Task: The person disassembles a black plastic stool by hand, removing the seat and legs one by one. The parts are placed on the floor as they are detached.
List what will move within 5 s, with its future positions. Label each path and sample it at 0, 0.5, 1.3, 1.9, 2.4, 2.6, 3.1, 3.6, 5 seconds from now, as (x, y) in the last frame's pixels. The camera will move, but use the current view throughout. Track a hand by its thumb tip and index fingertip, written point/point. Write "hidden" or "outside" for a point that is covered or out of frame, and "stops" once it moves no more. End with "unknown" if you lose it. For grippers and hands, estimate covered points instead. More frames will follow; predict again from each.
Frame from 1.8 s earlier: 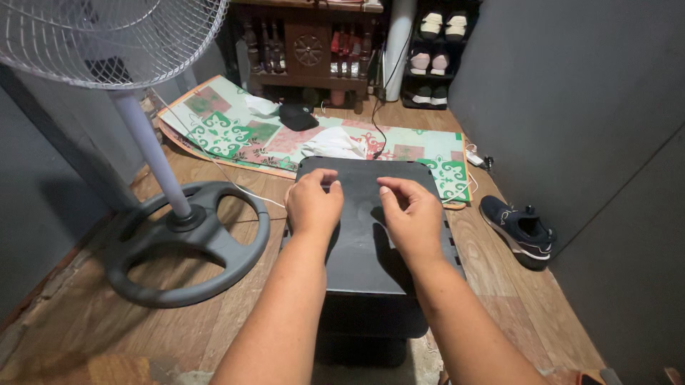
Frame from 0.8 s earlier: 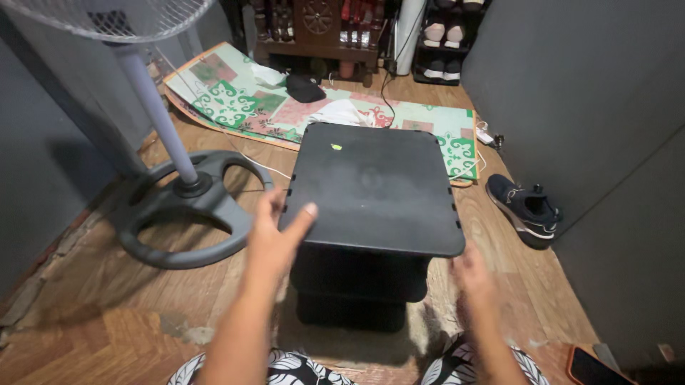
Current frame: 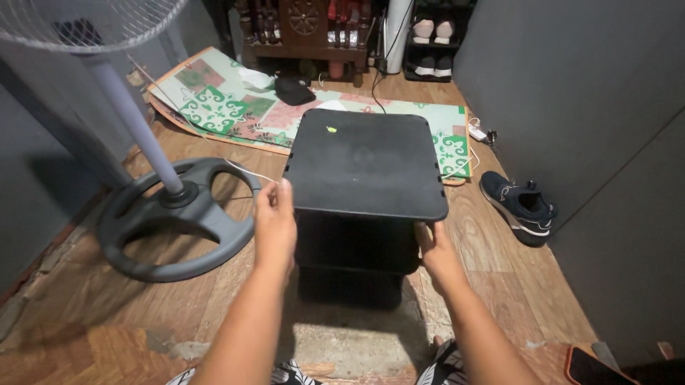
black plastic stool seat with green sticker: (364, 160) (360, 176) (368, 120) (355, 175) (370, 165) (363, 151) (330, 130) (286, 138) (310, 141)
black plastic stool frame: (353, 257) (353, 277) (356, 232) (351, 275) (352, 261) (351, 261) (357, 250) (339, 259) (353, 264)
black plastic shelf panel: (355, 246) (358, 269) (358, 198) (346, 263) (333, 245) (322, 230) (305, 206) (327, 233) (347, 243)
left hand: (284, 182)/(277, 181) (297, 211)/(268, 196) (302, 235)/(272, 220) (398, 242)/(397, 226) (428, 227)/(416, 248) (443, 220)/(434, 210) (405, 158)/(404, 160) (343, 142)/(342, 142) (371, 158)/(391, 131)
right hand: (418, 226)/(421, 211) (428, 229)/(428, 212) (425, 146)/(418, 154) (434, 225)/(420, 210) (434, 216)/(438, 198) (422, 208)/(440, 179) (374, 181)/(383, 164) (342, 168)/(365, 123) (359, 165)/(391, 133)

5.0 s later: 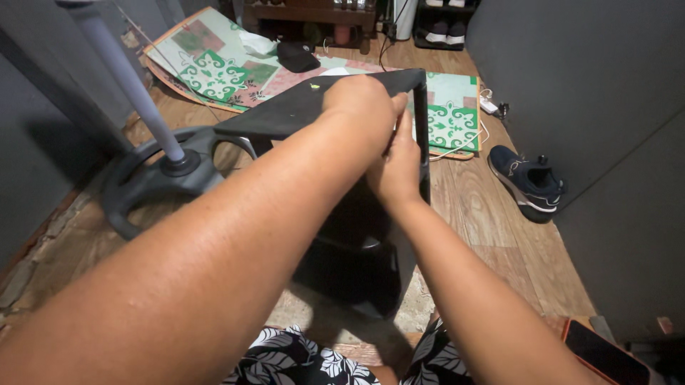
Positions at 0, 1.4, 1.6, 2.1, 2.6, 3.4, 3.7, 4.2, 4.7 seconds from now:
black plastic stool seat with green sticker: (310, 105) (335, 112) (336, 121) (295, 94) (322, 109) (330, 125) (340, 125) (349, 123) (326, 137)
black plastic stool frame: (353, 235) (346, 240) (349, 248) (355, 236) (405, 297) (389, 268) (384, 261) (380, 253) (380, 261)
black plastic shelf panel: (348, 214) (341, 219) (338, 226) (344, 208) (361, 220) (389, 240) (390, 228) (380, 231) (381, 228)
black plastic stool leg: (423, 123) (434, 165) (422, 161) (431, 110) (519, 171) hidden hidden (485, 151) (470, 129)
navy sneaker with white sole: (526, 183) (526, 183) (526, 183) (526, 183) (579, 210) hidden hidden hidden hidden
left hand: (376, 126)/(398, 97) (336, 163)/(362, 136) (324, 218)/(371, 148) (362, 111)/(360, 100) (438, 158)/(434, 134) (413, 156)/(408, 145) (411, 153)/(405, 148) (414, 151)/(410, 145) (404, 140)/(416, 114)
right hand: (363, 133)/(398, 98) (427, 146)/(425, 133) (427, 147)/(427, 137) (484, 112)/(460, 118) (604, 219)/(617, 203) (589, 276)/(601, 271) (579, 268)/(591, 261) (460, 155)/(455, 140) (425, 143)/(430, 124)

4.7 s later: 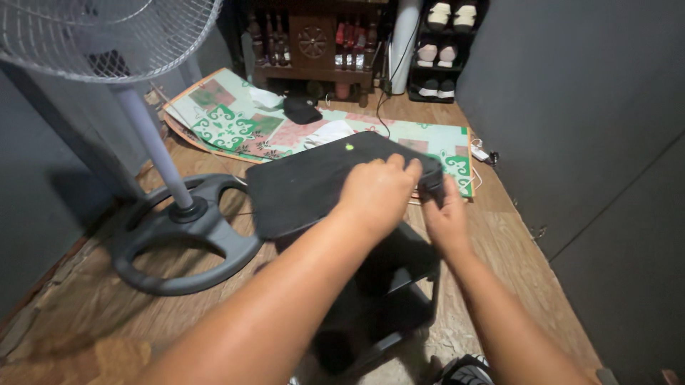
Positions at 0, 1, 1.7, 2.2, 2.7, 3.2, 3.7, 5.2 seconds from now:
black plastic stool seat with green sticker: (330, 182) (317, 169) (291, 166) (303, 164) (301, 163) (327, 178) (296, 183) (348, 166)
black plastic stool frame: (380, 299) (359, 287) (356, 283) (342, 290) (332, 286) (366, 295) (367, 301) (358, 298)
black plastic shelf panel: (380, 267) (359, 260) (347, 247) (342, 258) (332, 265) (349, 265) (360, 263) (341, 267)
black plastic stool leg: (433, 209) (434, 227) (454, 248) (469, 268) (443, 309) (443, 309) (443, 309) hidden
left hand: (400, 186)/(410, 163) (390, 189)/(412, 158) (362, 163)/(389, 143) (361, 189)/(397, 171) (356, 190)/(390, 178) (277, 258)/(314, 184) (382, 160)/(385, 151) (329, 177)/(360, 139)
right hand: (419, 188)/(424, 171) (399, 197)/(405, 169) (395, 217)/(414, 189) (451, 236)/(463, 232) (417, 217)/(428, 197) (416, 180)/(417, 166) (382, 174)/(388, 167) (370, 197)/(389, 171)

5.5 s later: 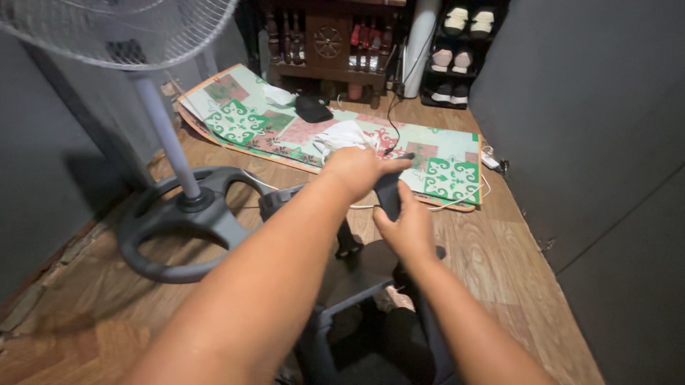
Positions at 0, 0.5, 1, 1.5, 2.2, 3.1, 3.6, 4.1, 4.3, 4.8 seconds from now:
black plastic stool seat with green sticker: (316, 187) (356, 190) (342, 194) (339, 199) (340, 201) (329, 150) (311, 160) (346, 170) (340, 177) (378, 157)
black plastic stool frame: (369, 310) (364, 304) (358, 308) (360, 310) (352, 313) (350, 303) (359, 317) (349, 315) (359, 318) (358, 314)
black plastic shelf panel: (359, 275) (354, 262) (348, 271) (349, 268) (339, 281) (335, 268) (339, 290) (323, 293) (337, 300) (347, 291)
left hand: (374, 172)/(408, 165) (361, 176)/(400, 158) (365, 175)/(398, 161) (357, 190)/(396, 162) (349, 190)/(392, 160) (364, 145)/(353, 139) (294, 94)/(284, 95) (395, 161)/(389, 157) (393, 192)/(398, 180) (376, 208)/(329, 147)
right hand: (378, 212)/(399, 186) (373, 212)/(389, 181) (371, 209)/(386, 186) (367, 200)/(390, 183) (361, 206)/(383, 182) (330, 186)/(351, 183) (332, 199)/(355, 194) (400, 182)/(368, 181) (438, 176)/(373, 183) (424, 184)/(414, 174)

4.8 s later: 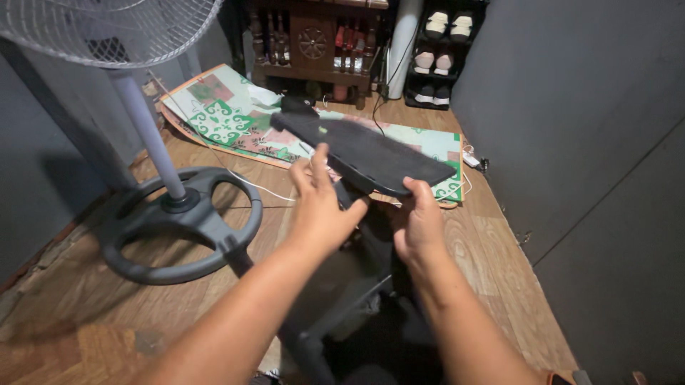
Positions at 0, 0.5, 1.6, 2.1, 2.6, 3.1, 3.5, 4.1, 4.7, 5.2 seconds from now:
black plastic stool seat with green sticker: (364, 153) (482, 187) (460, 283) stops
black plastic stool frame: (348, 305) (363, 293) (335, 295) (357, 312) (343, 319) (346, 322) (347, 326) (371, 299) (343, 314) (347, 328)
black plastic shelf panel: (337, 283) (331, 266) (303, 255) (337, 250) (339, 239) (325, 235) (332, 240) (326, 254) (335, 233) (288, 238)
left hand: (362, 203)/(317, 145) (314, 181)/(298, 171) (267, 171)/(267, 176) (309, 171)/(312, 177) (327, 184)/(330, 185) (302, 182)/(306, 189) (335, 209)/(333, 206) (333, 250)/(338, 234) (342, 213)/(353, 203) (291, 211)/(299, 186)
right hand: (408, 179)/(398, 170) (518, 210)/(502, 204) (470, 273)/(468, 266) (363, 256)/(384, 239) (340, 251)/(368, 239) (328, 258)/(356, 249) (356, 271)/(376, 243) (309, 322)/(322, 307) (341, 234)/(346, 242) (346, 243)/(346, 240)

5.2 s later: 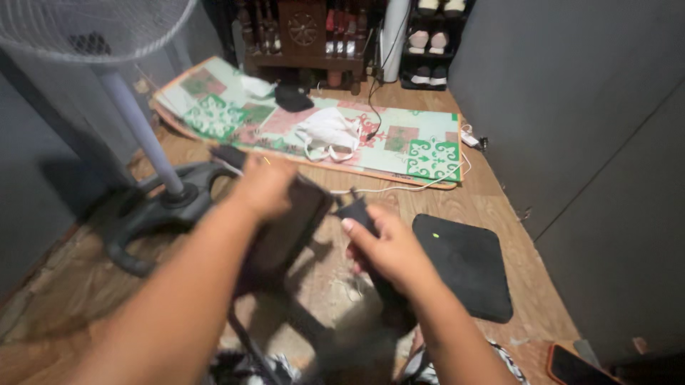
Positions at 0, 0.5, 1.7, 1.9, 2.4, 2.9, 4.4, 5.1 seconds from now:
black plastic stool frame: (348, 315) (355, 309) (394, 275) (386, 280) (339, 296) (351, 284) (349, 291) (397, 274)
black plastic shelf panel: (284, 230) (308, 234) (354, 218) (346, 220) (316, 230) (337, 217) (319, 220) (278, 223)
left hand: (285, 203)/(291, 177) (332, 228)/(351, 176) (332, 212)/(326, 217) (329, 201)/(332, 208) (269, 203)/(240, 185) (317, 237)/(290, 217) (299, 225)/(310, 197) (256, 221)/(260, 187)
right hand: (340, 231)/(341, 228) (377, 247)/(385, 217) (310, 270)/(317, 253) (314, 267)/(319, 248) (398, 211)/(384, 204) (370, 231)/(379, 209) (340, 264)/(347, 245) (418, 243)/(424, 213)

